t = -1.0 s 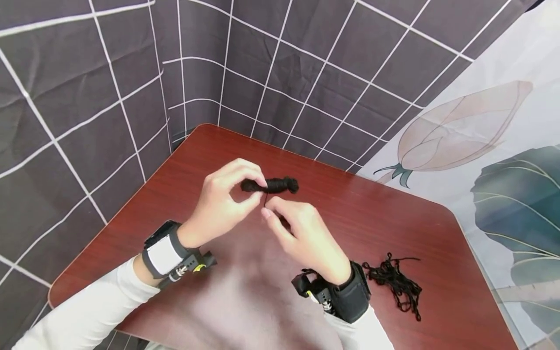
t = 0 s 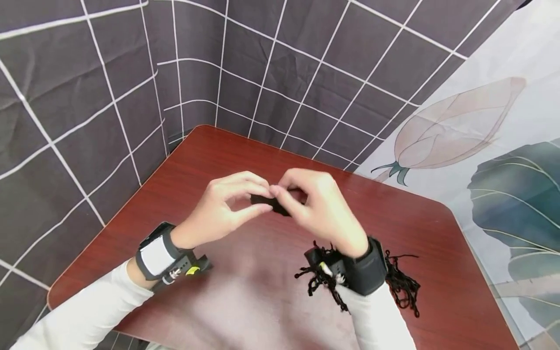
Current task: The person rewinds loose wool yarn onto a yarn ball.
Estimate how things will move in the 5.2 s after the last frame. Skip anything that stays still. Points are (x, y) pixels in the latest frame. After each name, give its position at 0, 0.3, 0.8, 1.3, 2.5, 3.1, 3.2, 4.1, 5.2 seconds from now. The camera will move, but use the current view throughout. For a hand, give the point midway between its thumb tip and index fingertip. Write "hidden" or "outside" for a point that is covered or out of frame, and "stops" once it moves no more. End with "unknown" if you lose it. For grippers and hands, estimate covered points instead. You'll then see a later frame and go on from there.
black wound yarn ball: (276, 204) (281, 201) (279, 210) (272, 181) (291, 216) (275, 192) (286, 211) (282, 204) (291, 226)
loose black yarn tangle: (322, 279) (315, 277) (321, 271) (306, 270) (321, 279) (318, 274) (320, 279) (311, 269) (314, 274)
left hand: (273, 202) (269, 198) (273, 205) (261, 184) (275, 209) (271, 196) (274, 206) (268, 199) (281, 222)
right hand: (277, 198) (278, 205) (277, 204) (261, 213) (286, 190) (275, 209) (283, 198) (289, 199) (294, 208)

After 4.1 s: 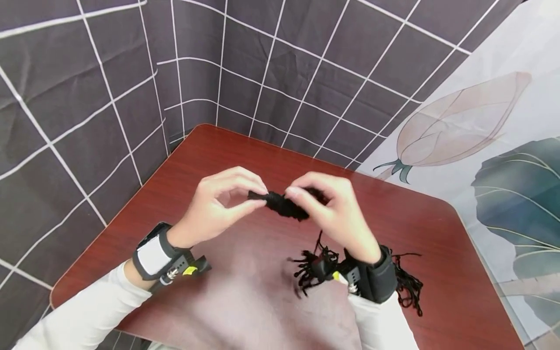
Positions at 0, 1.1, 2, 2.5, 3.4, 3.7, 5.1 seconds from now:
black wound yarn ball: (281, 204) (290, 226) (288, 217) (282, 215) (287, 215) (280, 190) (290, 231)
loose black yarn tangle: (311, 269) (313, 275) (306, 266) (313, 265) (310, 262) (292, 256) (310, 262)
left hand: (267, 199) (279, 222) (274, 211) (274, 213) (273, 211) (265, 194) (276, 224)
right hand: (288, 199) (293, 208) (288, 205) (283, 209) (287, 191) (265, 213) (285, 204)

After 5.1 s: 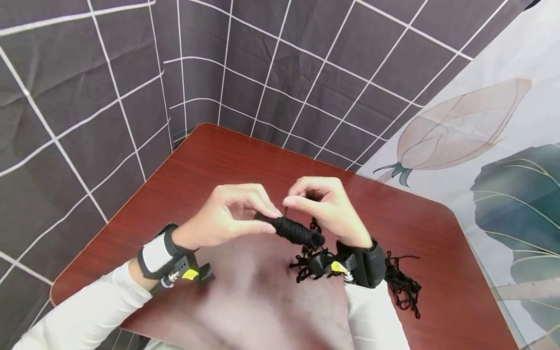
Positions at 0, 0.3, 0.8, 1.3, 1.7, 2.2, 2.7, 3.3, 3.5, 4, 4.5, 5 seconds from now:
black wound yarn ball: (292, 230) (281, 183) (287, 230) (269, 171) (290, 225) (272, 188) (277, 203) (284, 222) (281, 205) (278, 210) (276, 176) (286, 215)
loose black yarn tangle: (311, 261) (296, 261) (310, 261) (296, 258) (308, 260) (308, 260) (295, 256) (306, 257) (301, 253) (309, 258) (288, 252) (308, 254)
left hand: (278, 223) (267, 189) (276, 223) (262, 178) (276, 216) (266, 190) unknown
right hand: (288, 203) (272, 217) (295, 206) (284, 208) (292, 198) (286, 210) (282, 207) (293, 195) (282, 204) (286, 206) (266, 217) (287, 190)

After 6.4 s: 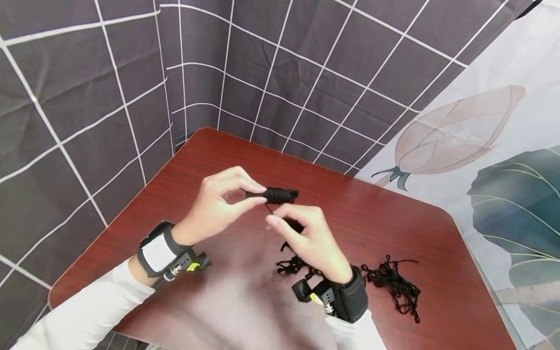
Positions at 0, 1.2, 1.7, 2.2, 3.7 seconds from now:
black wound yarn ball: (276, 195) (292, 226) (272, 210) (278, 187) (280, 191)
loose black yarn tangle: (295, 263) (299, 258) (304, 260) (283, 256) (287, 254)
left hand: (268, 200) (274, 222) (269, 211) (263, 190) (263, 191)
right hand: (272, 223) (277, 207) (274, 213) (266, 214) (269, 215)

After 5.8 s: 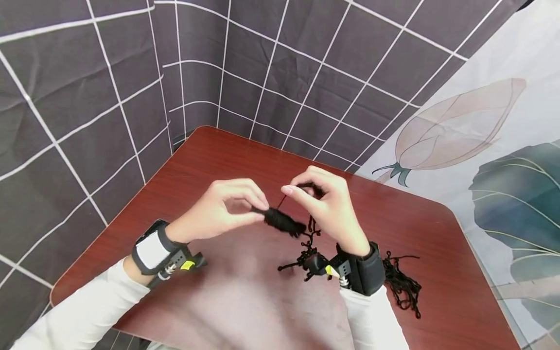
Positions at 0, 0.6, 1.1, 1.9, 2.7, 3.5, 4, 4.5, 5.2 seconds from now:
black wound yarn ball: (280, 221) (274, 187) (282, 196) (278, 184) (287, 227) (279, 215) (271, 185) (283, 214) (283, 221)
loose black yarn tangle: hidden (293, 260) (290, 259) (289, 262) (309, 258) (315, 265) (284, 264) (300, 258) (306, 265)
left hand: (267, 212) (263, 189) (265, 194) (261, 189) (274, 221) (274, 211) (266, 191) (270, 208) (271, 215)

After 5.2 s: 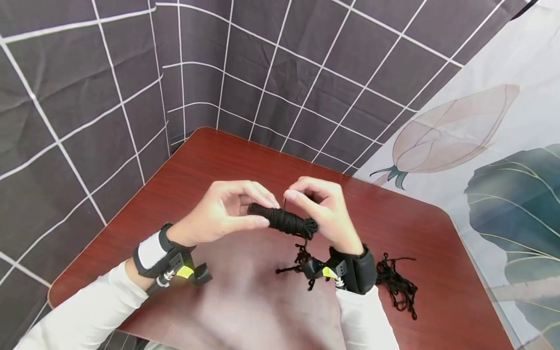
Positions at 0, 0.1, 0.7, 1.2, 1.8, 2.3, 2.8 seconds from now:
black wound yarn ball: (283, 220) (281, 210) (282, 214) (269, 180) (276, 196) (281, 212) (270, 181)
loose black yarn tangle: (305, 263) (295, 258) (308, 261) (284, 259) (289, 255) (311, 259) (287, 257)
left hand: (272, 214) (269, 207) (273, 213) (261, 184) (265, 195) (272, 209) (260, 184)
right hand: (289, 198) (279, 205) (285, 198) (269, 226) (277, 210) (288, 196) (273, 217)

